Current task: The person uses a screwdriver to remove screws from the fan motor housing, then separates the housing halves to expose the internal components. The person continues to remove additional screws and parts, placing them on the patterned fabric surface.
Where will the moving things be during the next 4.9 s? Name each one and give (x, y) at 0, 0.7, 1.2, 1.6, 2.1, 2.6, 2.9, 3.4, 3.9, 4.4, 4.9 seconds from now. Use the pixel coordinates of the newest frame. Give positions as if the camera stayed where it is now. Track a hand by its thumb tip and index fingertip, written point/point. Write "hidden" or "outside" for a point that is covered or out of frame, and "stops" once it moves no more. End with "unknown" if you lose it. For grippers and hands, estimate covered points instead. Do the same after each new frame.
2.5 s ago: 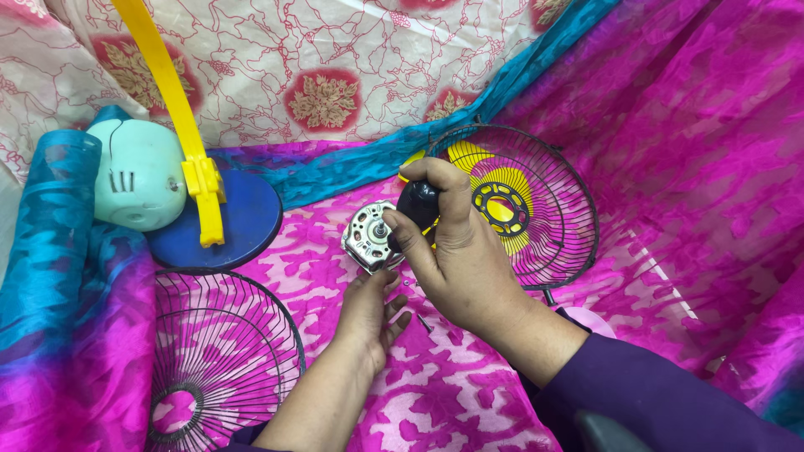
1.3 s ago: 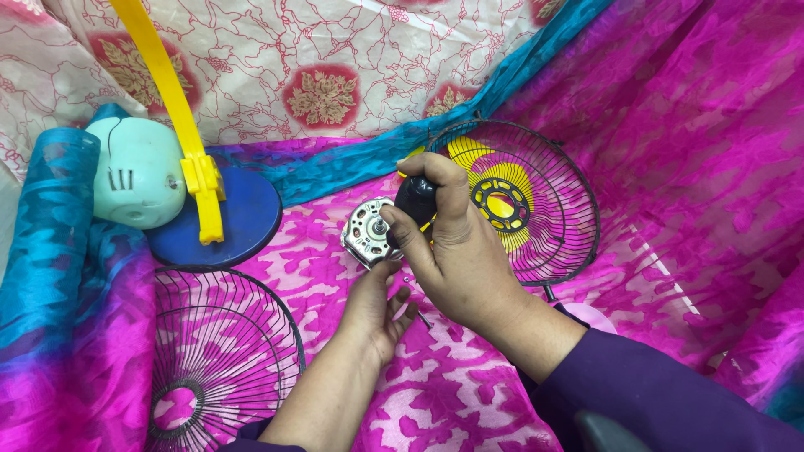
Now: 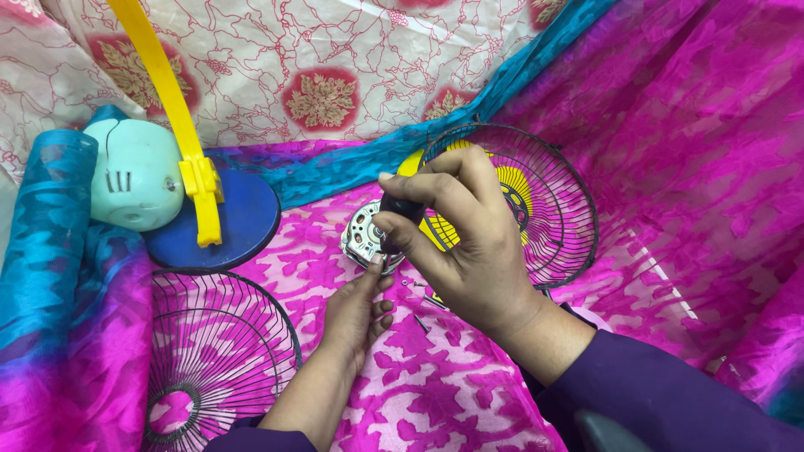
black-handled screwdriver: (398, 216) (387, 219) (390, 220) (391, 220) (390, 219) (394, 219) (407, 216) (392, 221) (386, 219) (399, 219) (387, 231)
right hand: (381, 225)/(391, 181) (397, 218)/(390, 188) (389, 217)/(391, 186) (405, 219)/(398, 189) (397, 221)/(396, 191) (402, 216)/(390, 180) (387, 224)/(409, 193) (404, 214)/(396, 188) (382, 222)/(386, 190) (372, 229)/(401, 198) (393, 236)/(380, 204)

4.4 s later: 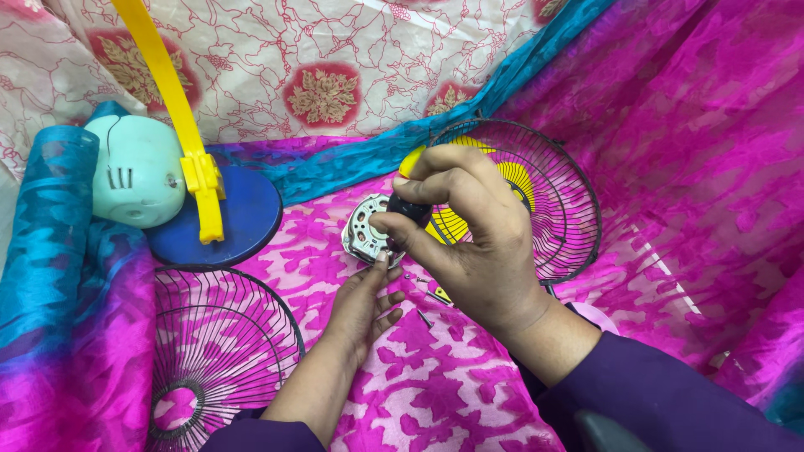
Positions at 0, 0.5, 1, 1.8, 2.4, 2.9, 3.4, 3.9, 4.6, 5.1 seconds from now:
black-handled screwdriver: (404, 213) (392, 225) (396, 207) (463, 266) (444, 303) (445, 312) (457, 309) (450, 309) stops
left hand: (383, 256)/(394, 269) (383, 253)/(394, 262) (376, 245)/(392, 264) (360, 245)/(380, 267) (379, 292)/(371, 273) (393, 304)/(391, 293) (413, 308)/(405, 271) (377, 218)/(343, 195) (368, 201)/(361, 186) (364, 203)/(358, 189)
right hand: (378, 223)/(407, 192) (399, 230)/(386, 198) (395, 201)/(389, 161) (498, 285)/(494, 262) (480, 344)/(470, 300) (465, 331)/(469, 302) (481, 330)/(477, 295) stops

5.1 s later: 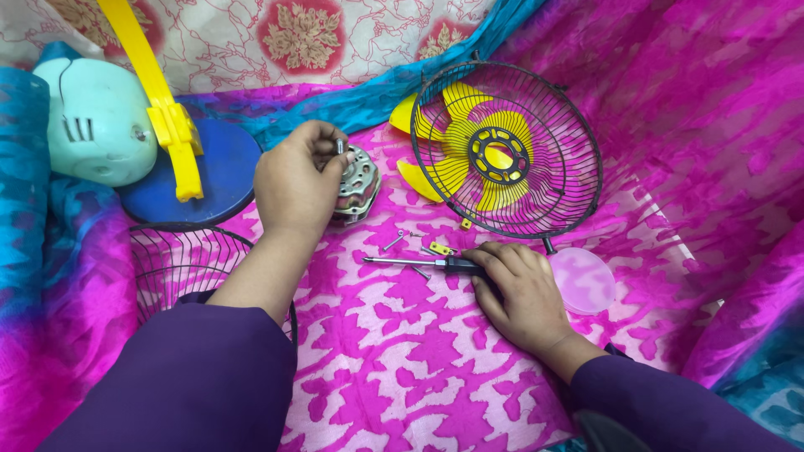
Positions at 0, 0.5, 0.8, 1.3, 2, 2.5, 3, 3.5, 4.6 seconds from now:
long silver screw: (392, 244) (392, 244) (392, 244) (397, 224) (387, 214) hidden hidden hidden hidden
left hand: (348, 157)/(340, 141) (364, 233)/(353, 150) (358, 226)/(329, 153) (356, 231)/(357, 160) (355, 234)/(357, 159) (353, 230)/(355, 156) (367, 231)/(323, 213) (379, 242)/(382, 237) (363, 229)/(368, 232)
right hand: (475, 285)/(470, 252) (466, 259)/(464, 234) (420, 246)/(405, 231) (401, 232)/(403, 222) (392, 224)/(393, 209) (409, 240)/(400, 231) (412, 240)/(414, 236) (387, 234)/(387, 235) (399, 242)/(379, 214)

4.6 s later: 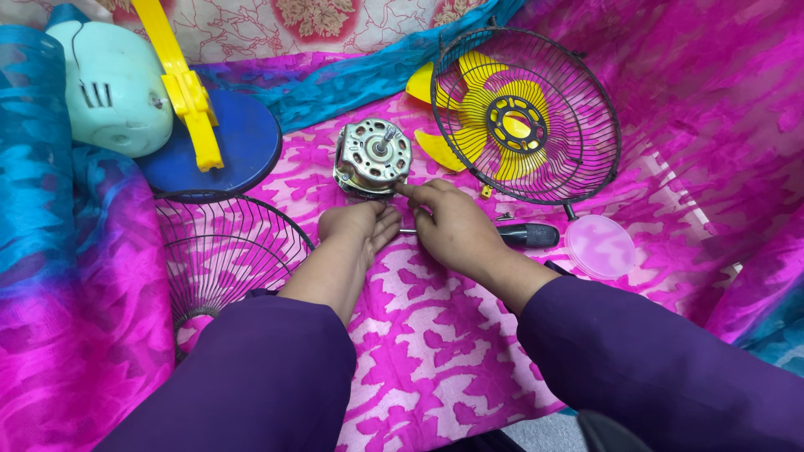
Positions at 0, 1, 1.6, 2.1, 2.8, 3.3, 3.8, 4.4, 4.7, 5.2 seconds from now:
black-handled screwdriver: (484, 234) (484, 234) (484, 234) (484, 234) (484, 234) (484, 234) (484, 234) (484, 234) (464, 239) (466, 232)
silver metal fan motor: (373, 159) (351, 140) (344, 141) (352, 141) (358, 138) (362, 141) (364, 150) stops
left hand: (378, 203)/(383, 206) (375, 193)/(373, 176) (373, 207)/(378, 211) (372, 184)/(354, 188) (371, 183)/(357, 188) (362, 182)/(367, 187) (378, 181)/(355, 192) stops
right hand: (419, 214)/(398, 186) (405, 200)/(370, 150) (396, 178)/(372, 143) (401, 179)/(379, 149) (405, 180)/(383, 152) (411, 190)/(387, 160) (424, 219)/(393, 182) (461, 252)/(446, 226) (475, 252)/(462, 222) (483, 247)/(469, 217)

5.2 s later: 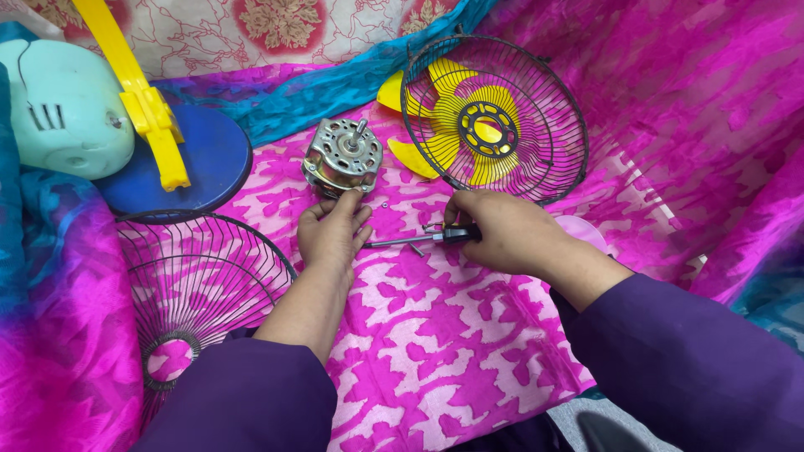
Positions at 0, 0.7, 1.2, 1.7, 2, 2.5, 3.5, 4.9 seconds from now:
black-handled screwdriver: (452, 235) (424, 254) (424, 254) (424, 254) (424, 254) (424, 254) (424, 254) (442, 247)
left hand: (357, 191)/(338, 201) (357, 192)/(339, 202) (368, 210)/(342, 207) (374, 204)/(376, 205) (377, 208)/(380, 210) (362, 203)/(366, 208) (349, 188)/(361, 194) (362, 196)/(361, 199)
right hand: (468, 250)/(454, 221) (404, 229)/(388, 206) (399, 212)/(396, 205) (382, 203)/(383, 196) (389, 201)/(386, 198) (395, 196)/(371, 183) (388, 204)/(365, 189) (460, 258)/(441, 235)

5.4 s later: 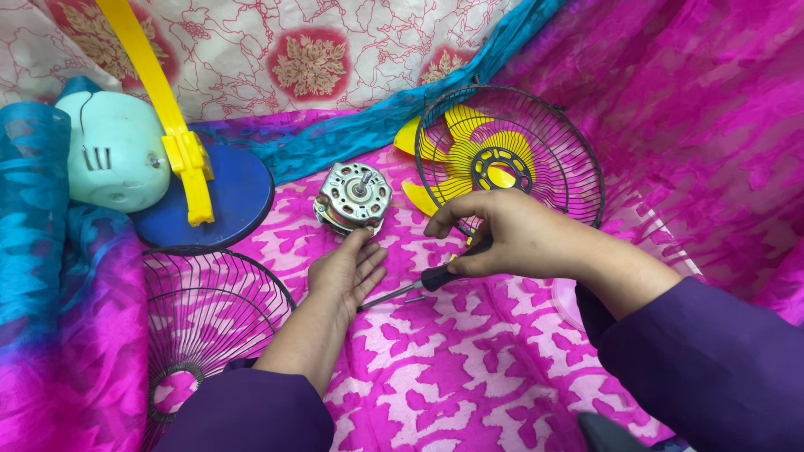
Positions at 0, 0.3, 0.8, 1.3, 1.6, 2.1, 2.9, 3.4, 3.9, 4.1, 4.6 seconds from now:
black-handled screwdriver: (433, 279) (440, 265) (419, 248) (413, 198) (403, 199) (403, 191) (399, 186) (388, 171) (382, 165) (388, 152) (420, 158)
right hand: (450, 271)/(430, 235) (458, 218)/(458, 218) (441, 229)/(455, 170) (446, 175)/(498, 101) (438, 183)/(486, 121) (439, 182)/(487, 120) (425, 169)/(473, 104) (407, 143)/(430, 111) (368, 143)/(384, 108) (398, 142)/(390, 97) (408, 140)/(401, 92)

